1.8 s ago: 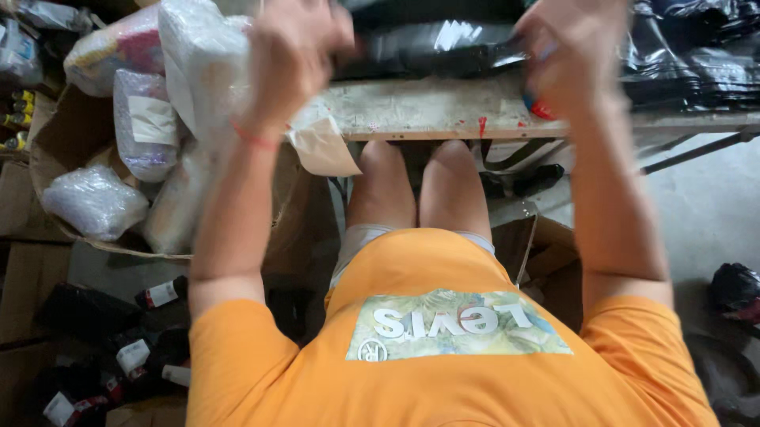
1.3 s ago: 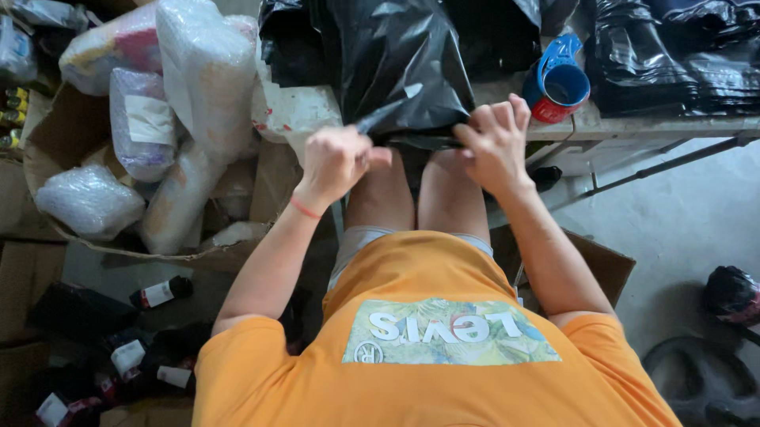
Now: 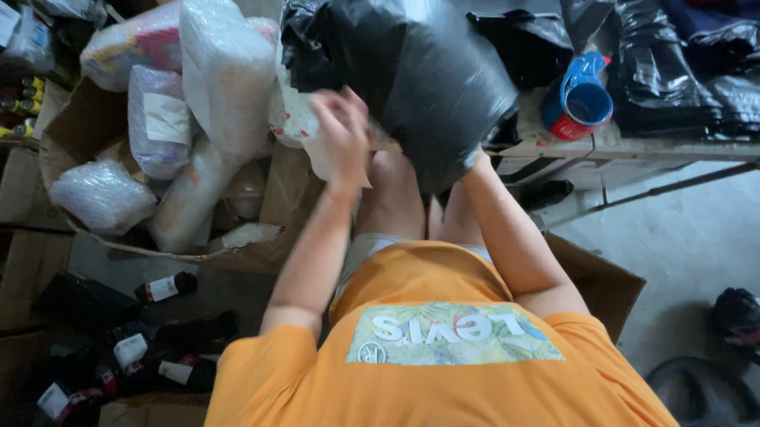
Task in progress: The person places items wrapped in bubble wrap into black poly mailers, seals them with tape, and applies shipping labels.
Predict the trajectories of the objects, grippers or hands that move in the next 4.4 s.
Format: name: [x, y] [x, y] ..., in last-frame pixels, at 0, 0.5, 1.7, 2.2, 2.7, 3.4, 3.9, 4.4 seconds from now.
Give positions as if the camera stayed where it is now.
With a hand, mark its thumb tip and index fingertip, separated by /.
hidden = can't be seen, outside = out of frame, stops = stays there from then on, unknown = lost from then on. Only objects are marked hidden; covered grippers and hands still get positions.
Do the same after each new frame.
black poly mailer parcel: [422, 83] [425, 77] [400, 114] [408, 121] [407, 100] [400, 85] [397, 95] [391, 87]
left hand: [358, 101]/[350, 103] [314, 40]/[316, 56] [365, 186]/[358, 195] [373, 190]/[367, 197] [379, 221]/[382, 217] [397, 162]/[426, 139] [365, 134]/[377, 110] [365, 137]/[375, 115]
right hand: [422, 116]/[421, 101] [416, 113]/[423, 88] [497, 144]/[508, 129] [495, 153]/[502, 156] [385, 221]/[367, 202] [536, 168]/[526, 170] [603, 272]/[608, 276] [445, 169]/[457, 141]

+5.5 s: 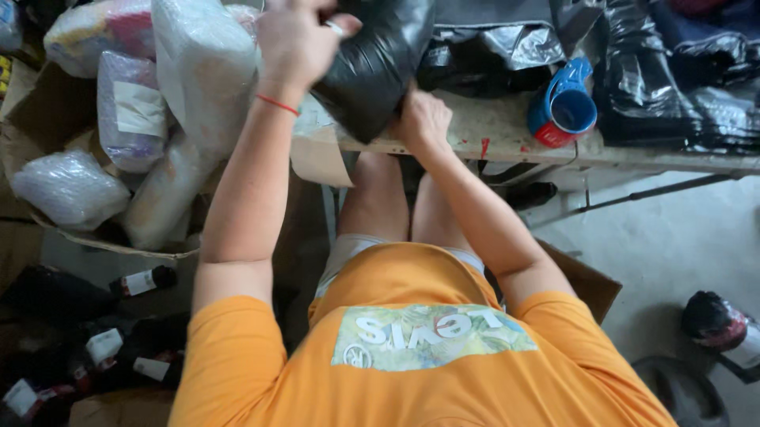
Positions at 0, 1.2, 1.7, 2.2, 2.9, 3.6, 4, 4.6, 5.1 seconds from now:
black poly mailer parcel: [374, 65] [370, 58] [360, 64] [348, 72] [311, 79] [318, 75] [321, 70] [321, 78] [321, 78]
blue tape dispenser with red tape: [563, 107] hidden [438, 59] [484, 126] [366, 40] [402, 61] [388, 111] [549, 106] [545, 137]
white shipping label: [318, 154] [318, 154] [318, 154] [318, 154] [318, 154] [318, 154] [318, 154] [283, 174] [367, 173]
left hand: [352, 21]/[328, 18] [411, 90]/[395, 52] [411, 94]/[400, 87] [355, 44]/[320, 22] [312, 100]/[278, 77] [289, 33]/[270, 28] [269, 29]/[267, 29] [273, 152]/[246, 150] [361, 177]/[368, 167]

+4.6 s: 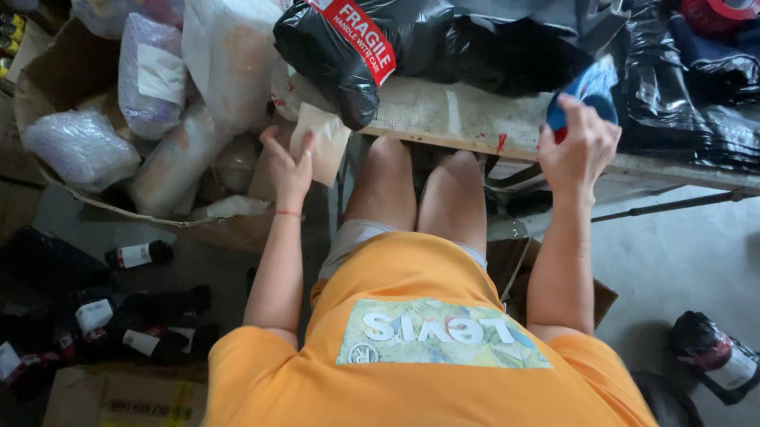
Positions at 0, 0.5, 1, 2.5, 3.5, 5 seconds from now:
black poly mailer parcel: [350, 50] [350, 50] [350, 50] [350, 50] [350, 50] [376, 51]
blue tape dispenser with red tape: [584, 101] [589, 129] stops
white shipping label: [321, 142] [423, 141] [439, 152] [461, 163] [452, 149] outside
left hand: [299, 129]/[272, 124] [394, 154]/[404, 143] [389, 148]/[391, 137] [455, 184]/[450, 169] [444, 176]/[444, 168] [368, 28]/[376, 21]
right hand: [541, 130]/[556, 102] [436, 191]/[457, 149] [433, 200]/[435, 187] [460, 173]/[473, 162] [457, 175]/[473, 166] outside

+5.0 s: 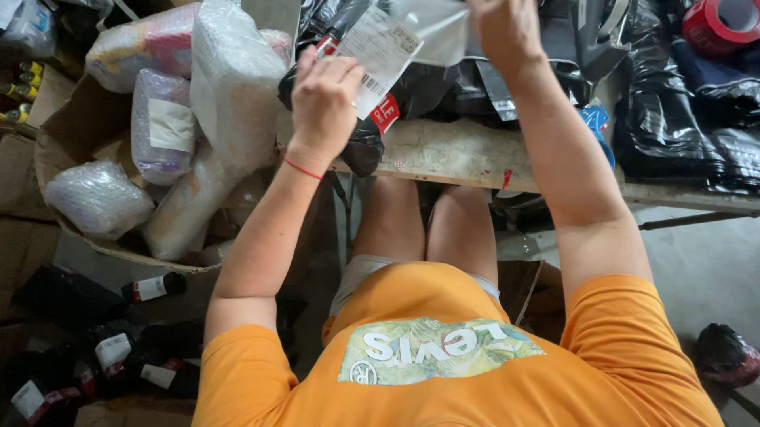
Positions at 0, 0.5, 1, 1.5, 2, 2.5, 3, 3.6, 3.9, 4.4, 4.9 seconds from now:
black poly mailer parcel: [362, 101] [360, 99] [363, 97] [375, 104] [403, 132] [403, 161] hidden hidden hidden hidden hidden
white shipping label: [374, 59] [364, 77] [361, 69] [427, 104] [399, 175] [405, 220] hidden hidden hidden hidden hidden
label backing paper: [433, 30] [545, 175] [608, 352] hidden hidden hidden hidden hidden hidden hidden hidden
large bubble-wrapped pack: [235, 83] [235, 83] [235, 83] [235, 83] [235, 83] [235, 83] [218, 80] [167, 127] [229, 109] [404, 149] [417, 157]
white shipping label: hidden hidden hidden hidden hidden hidden hidden hidden hidden [403, 150] [423, 138]
left hand: [352, 81]/[360, 74] [430, 133]/[443, 58] [358, 27]/[343, 30] [443, 73]/[410, 26] [410, 151]/[369, 89] [264, 202]/[258, 196] [225, 74]/[155, 44] [113, 158]/[2, 100] [75, 139]/[75, 74] [416, 275]/[459, 263] [437, 128]/[401, 72]
right hand: [478, 9]/[479, 8] [587, 135]/[583, 128] [593, 354]/[605, 346] [547, 353]/[550, 351] [452, 226]/[461, 205] [418, 196]/[444, 130] outside [460, 176]/[456, 173] [430, 200]/[427, 195] [484, 226]/[492, 178] [457, 227]/[495, 177]

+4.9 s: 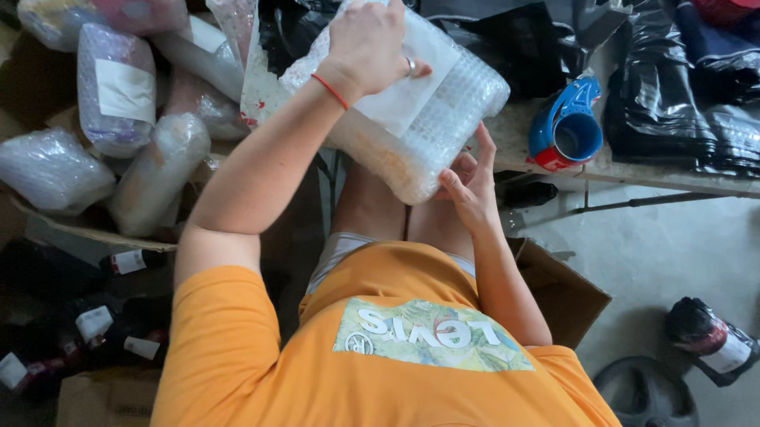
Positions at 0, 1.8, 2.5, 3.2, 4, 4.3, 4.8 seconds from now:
large bubble-wrapped pack: [404, 104] [381, 87] [385, 94] [386, 98] [386, 97] [379, 105] [446, 96]
white shipping label: [410, 81] [260, 36] [265, 164] [273, 176] [283, 180] [293, 163] [293, 163]
left hand: [425, 69]/[389, 7] [226, 9]/outside [263, 152]/[267, 113] [266, 163]/[271, 128] [291, 127]/[231, 93] [279, 123]/[208, 97] [445, 50]/[436, 39]
right hand: [441, 170]/[480, 124] [384, 173]/[402, 141] [386, 166]/[407, 139] [388, 168]/[409, 139] [391, 171]/[410, 143] [404, 191]/[418, 149] [722, 122]/[729, 109]

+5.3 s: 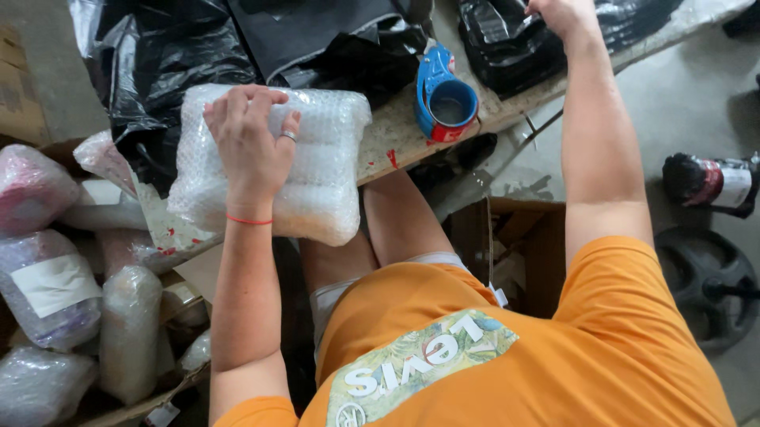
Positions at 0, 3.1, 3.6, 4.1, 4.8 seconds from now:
large bubble-wrapped pack: [275, 160] [272, 167] [243, 176] stops
flat black poly mailer: [534, 36] hidden [562, 28] [599, 10] [641, 96]
left hand: [294, 116]/[282, 102] [299, 112]/[288, 99] [490, 54]/outside outside [571, 137]/[601, 125]

